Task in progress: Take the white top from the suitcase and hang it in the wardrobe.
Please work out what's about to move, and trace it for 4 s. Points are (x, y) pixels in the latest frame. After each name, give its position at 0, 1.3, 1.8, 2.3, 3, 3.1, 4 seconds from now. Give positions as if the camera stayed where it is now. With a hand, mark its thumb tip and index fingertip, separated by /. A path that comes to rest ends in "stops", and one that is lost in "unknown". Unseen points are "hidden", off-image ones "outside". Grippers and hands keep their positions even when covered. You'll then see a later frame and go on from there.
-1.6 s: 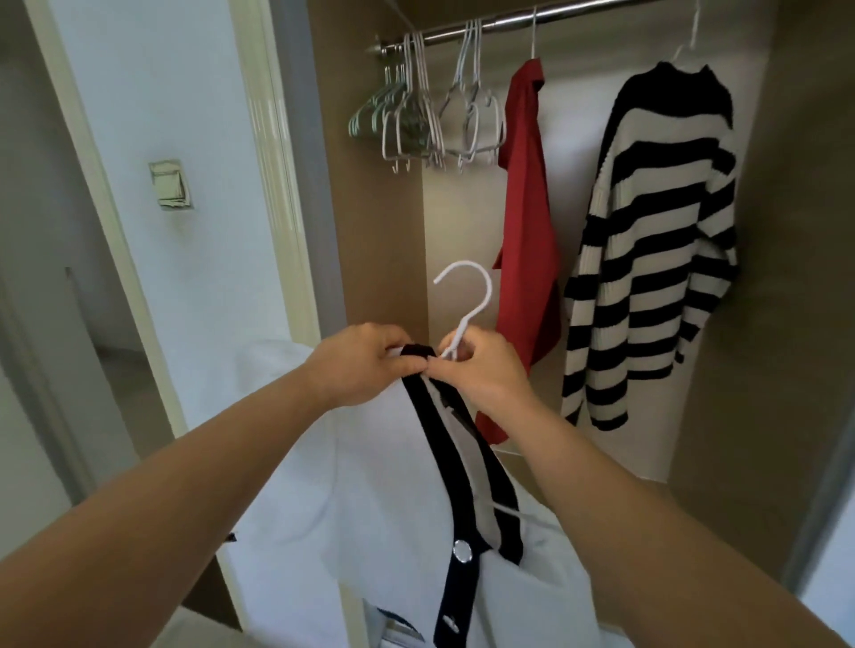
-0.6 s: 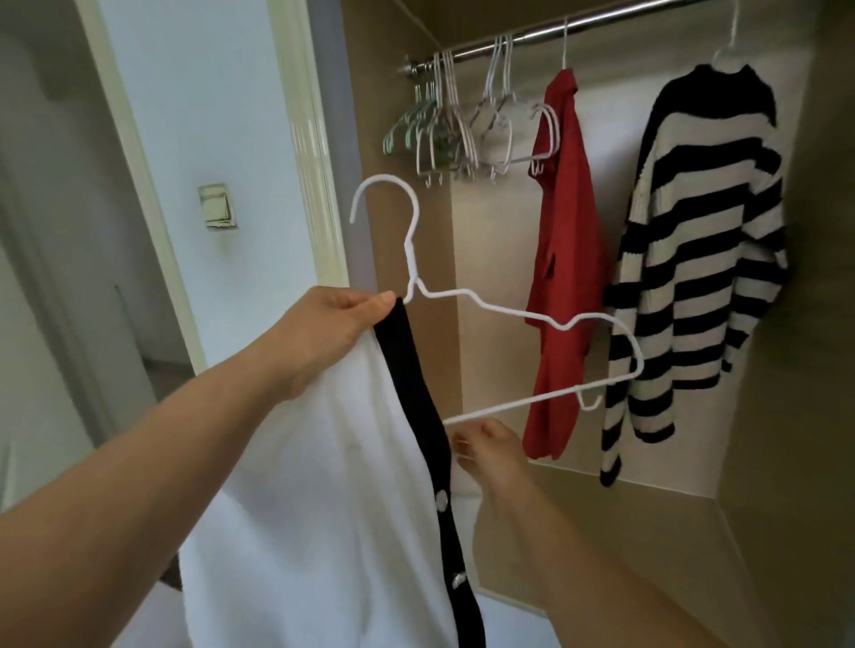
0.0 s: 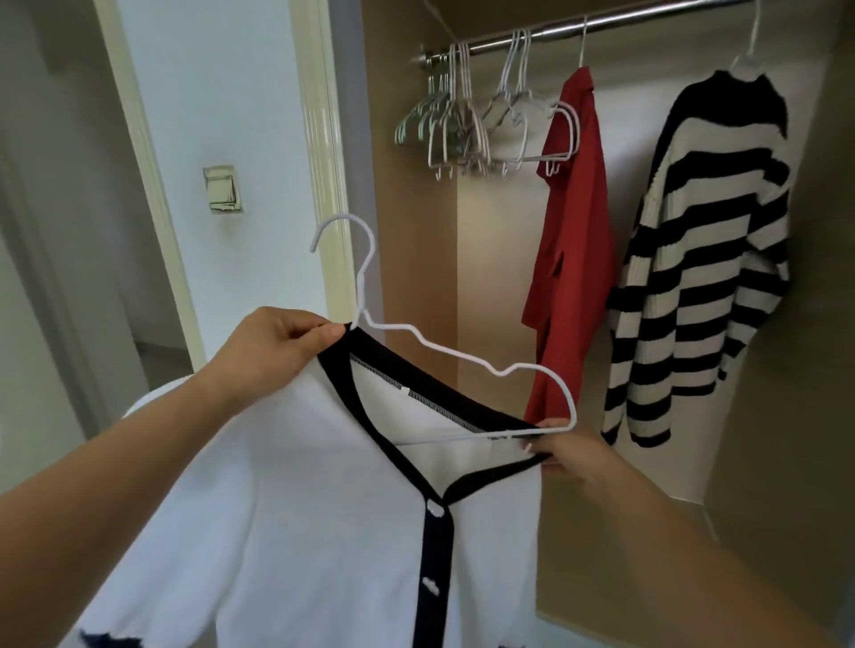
white top with black trim: (374, 528) (434, 486) (425, 475) (464, 452) (434, 452) (443, 452) (521, 459)
white hanger: (363, 327) (371, 274) (405, 305) (381, 281) (395, 265) (407, 263) (529, 255)
left hand: (345, 324)/(354, 336) (353, 284)/(373, 294) (371, 303)/(369, 317) (360, 293)/(375, 303) (371, 269)/(380, 273) (384, 267)/(393, 275) (324, 313)/(336, 318)
right hand: (523, 451)/(524, 441) (576, 370)/(574, 366) (608, 323)/(611, 319) (569, 275)/(561, 283) (504, 290)/(507, 297) (500, 292)/(513, 314) (620, 295)/(618, 307)

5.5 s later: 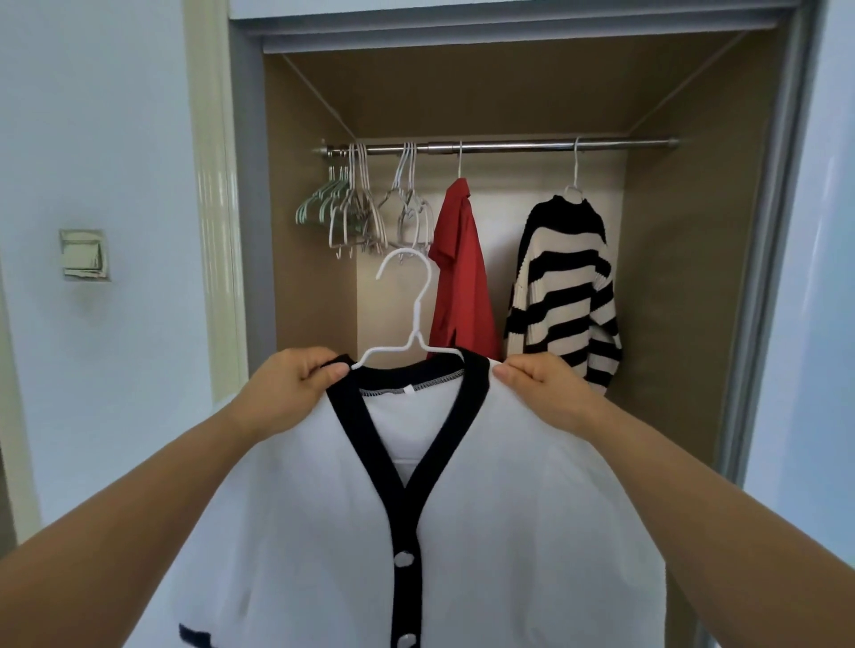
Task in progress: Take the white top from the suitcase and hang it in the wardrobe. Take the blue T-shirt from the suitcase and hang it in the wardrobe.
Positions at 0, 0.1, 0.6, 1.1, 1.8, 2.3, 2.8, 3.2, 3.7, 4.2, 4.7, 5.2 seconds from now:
white top with black trim: (407, 528) (406, 531) (417, 515) (589, 518) (686, 353) (626, 286) (618, 279) (648, 302) (648, 302) (648, 302) hidden hidden
white hanger: (415, 347) (412, 351) (426, 349) (541, 351) (665, 209) (617, 163) (613, 190) (610, 156) (610, 156) hidden hidden hidden
left hand: (345, 365)/(350, 378) (346, 366)/(349, 379) (372, 361)/(369, 373) (507, 373)/(496, 381) (599, 252)/(609, 214) (545, 224)/(550, 204) (561, 225)/(562, 229) (595, 225)/(590, 208) (486, 276)/(479, 250) (374, 461)/(349, 429) outside unknown
right hand: (493, 367)/(521, 395) (513, 376)/(541, 410) (504, 413)/(532, 429) (615, 402)/(621, 404) (681, 239)/(671, 247) (631, 174)/(630, 176) (620, 202)/(625, 203) (590, 194)/(596, 168) (517, 261)/(514, 238) (416, 435)/(402, 409) outside outside

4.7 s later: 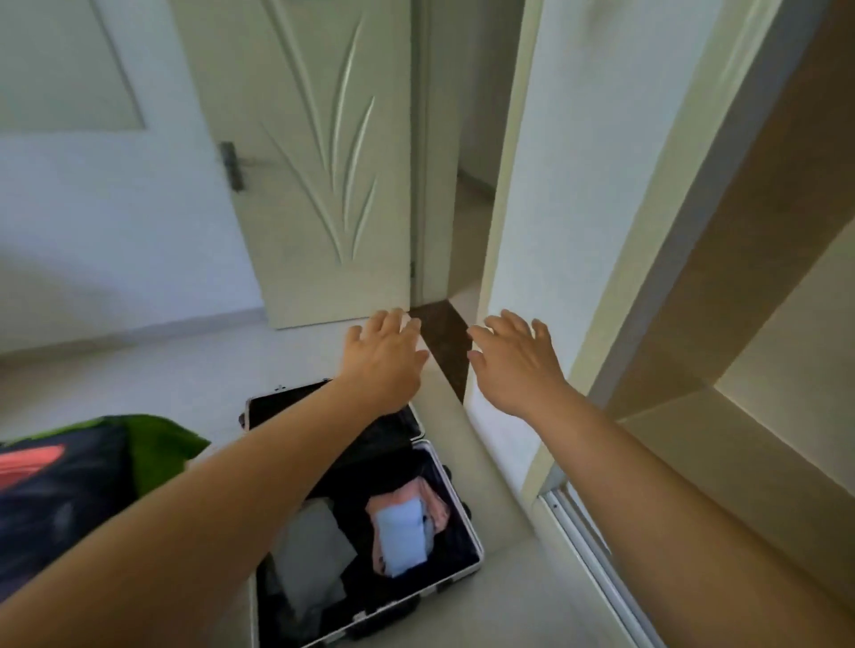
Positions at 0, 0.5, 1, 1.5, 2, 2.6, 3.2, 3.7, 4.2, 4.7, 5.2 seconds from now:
light blue printed T-shirt: (402, 534) (402, 534) (402, 534) (402, 534) (393, 526) (386, 517) (298, 377) (262, 254) (272, 231) (283, 241) (298, 262)
left hand: (426, 345)/(417, 311) (286, 389)/(280, 372) (312, 448)/(304, 441) (341, 504)/(336, 496) (343, 493)/(337, 487) (346, 501)/(341, 496) (284, 364)/(294, 372) (269, 250)/(276, 249) (231, 208)/(192, 197) (249, 149)/(266, 171) (265, 160)/(271, 171)
right hand: (473, 344)/(469, 327) (338, 390)/(339, 380) (365, 446)/(362, 440) (387, 509)/(384, 494) (384, 500)/(384, 487) (378, 502)/(380, 501) (291, 364)/(297, 365) (266, 200)/(263, 241) (263, 170)/(263, 187) (283, 182)/(279, 189) (308, 226)/(292, 228)

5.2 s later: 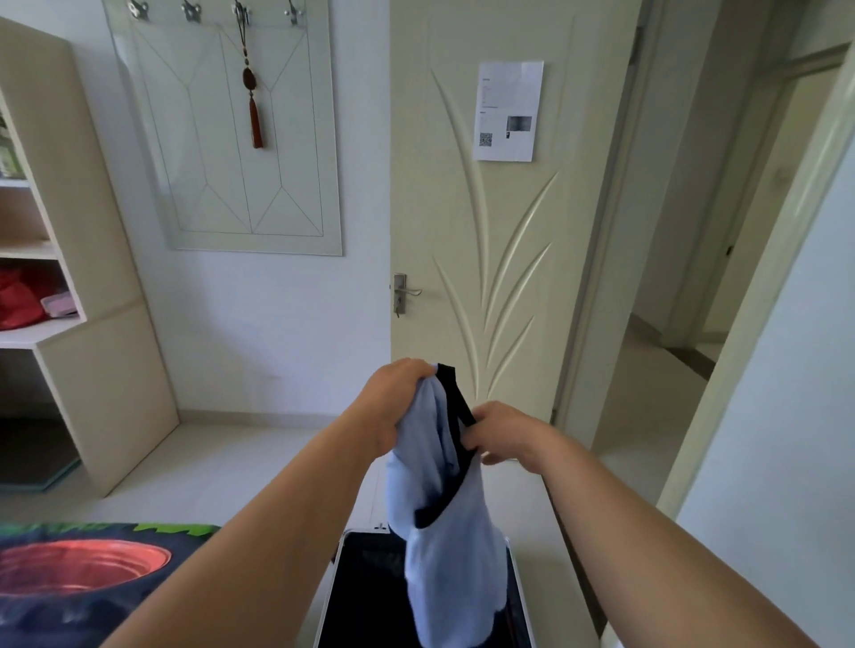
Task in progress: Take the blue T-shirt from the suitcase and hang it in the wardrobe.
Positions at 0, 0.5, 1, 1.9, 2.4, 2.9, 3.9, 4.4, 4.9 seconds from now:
light blue printed T-shirt: (448, 521) (481, 541) (574, 593) hidden hidden hidden hidden hidden hidden
left hand: (439, 369)/(443, 382) (462, 416)/(459, 427) (608, 455)/(603, 480) unknown
right hand: (468, 445)/(448, 441) (468, 404)/(467, 408) (628, 453)/(631, 473) unknown

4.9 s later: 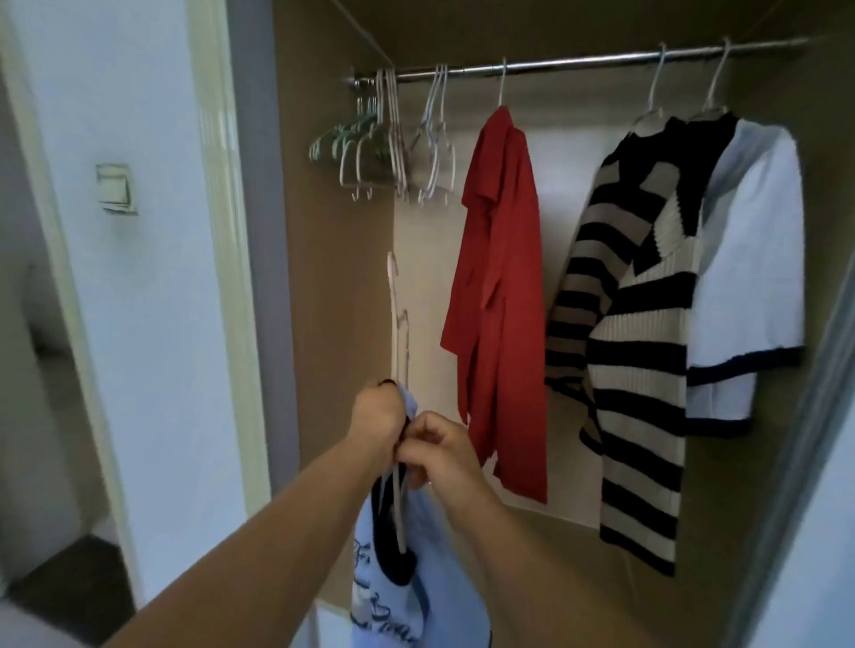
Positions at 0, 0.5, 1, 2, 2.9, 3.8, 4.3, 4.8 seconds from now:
light blue printed T-shirt: (414, 568) outside outside (133, 646) outside outside (197, 637) (191, 646)
pale pink hanger: (398, 401) (322, 466) (284, 490) (310, 499) (388, 508) (348, 510) (309, 453) (187, 457)
left hand: (393, 391)/(398, 394) (227, 536)/(225, 561) (33, 521)/(21, 534) (165, 519)/(166, 446) (138, 479)/(147, 440) (295, 521)/(301, 524) (251, 468)/(260, 472) (130, 485)/(155, 486)
right hand: (401, 450)/(407, 449) (300, 407)/(300, 411) (241, 476)/(225, 496) (269, 489)/(269, 510) (341, 502)/(369, 526) (319, 488)/(332, 490) (303, 579)/(304, 594) (388, 563)/(384, 543)

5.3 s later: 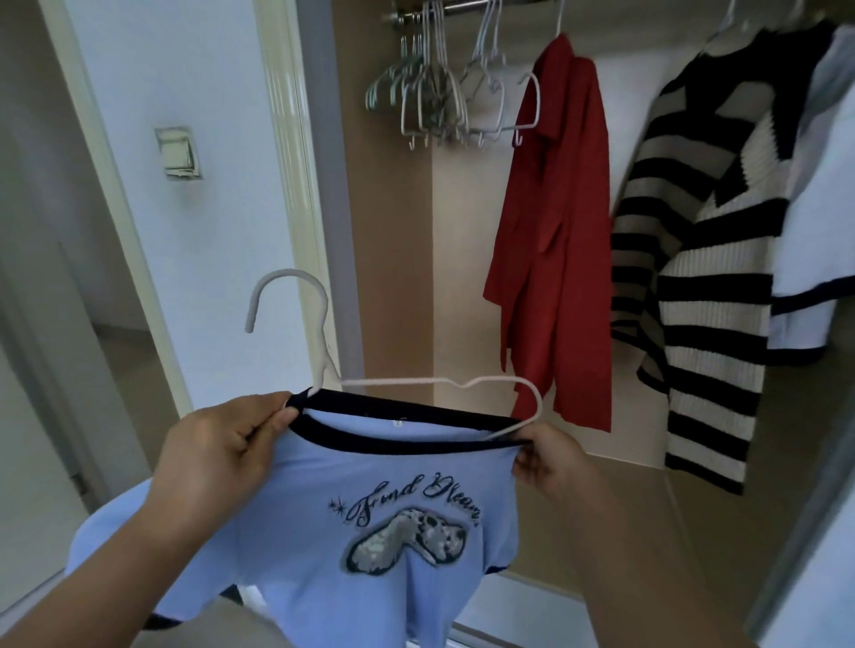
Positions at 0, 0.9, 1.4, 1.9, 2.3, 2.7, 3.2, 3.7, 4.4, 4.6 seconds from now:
light blue printed T-shirt: (374, 528) (340, 497) (347, 519) (374, 485) (404, 463) (372, 488) (389, 482) (348, 476) (677, 466) (846, 427)
pale pink hanger: (325, 378) (292, 361) (308, 363) (377, 342) (436, 298) (362, 324) (323, 328) (329, 311) (571, 284) (702, 217)
left hand: (287, 410)/(293, 395) (267, 396)/(283, 406) (274, 384)/(299, 385) (204, 365)/(214, 370) (204, 379)/(228, 378) (321, 338)/(329, 353) (348, 326)/(348, 319) (291, 321)/(298, 340) (540, 306)/(538, 331) (652, 252)/(653, 266)
right hand: (505, 446)/(508, 435) (484, 350)/(476, 328) (391, 376)/(401, 388) (451, 356)/(464, 371) (500, 335)/(501, 349) (464, 333)/(486, 362) (494, 342)/(491, 359) (522, 377)/(509, 356) (773, 302)/(715, 294) outside

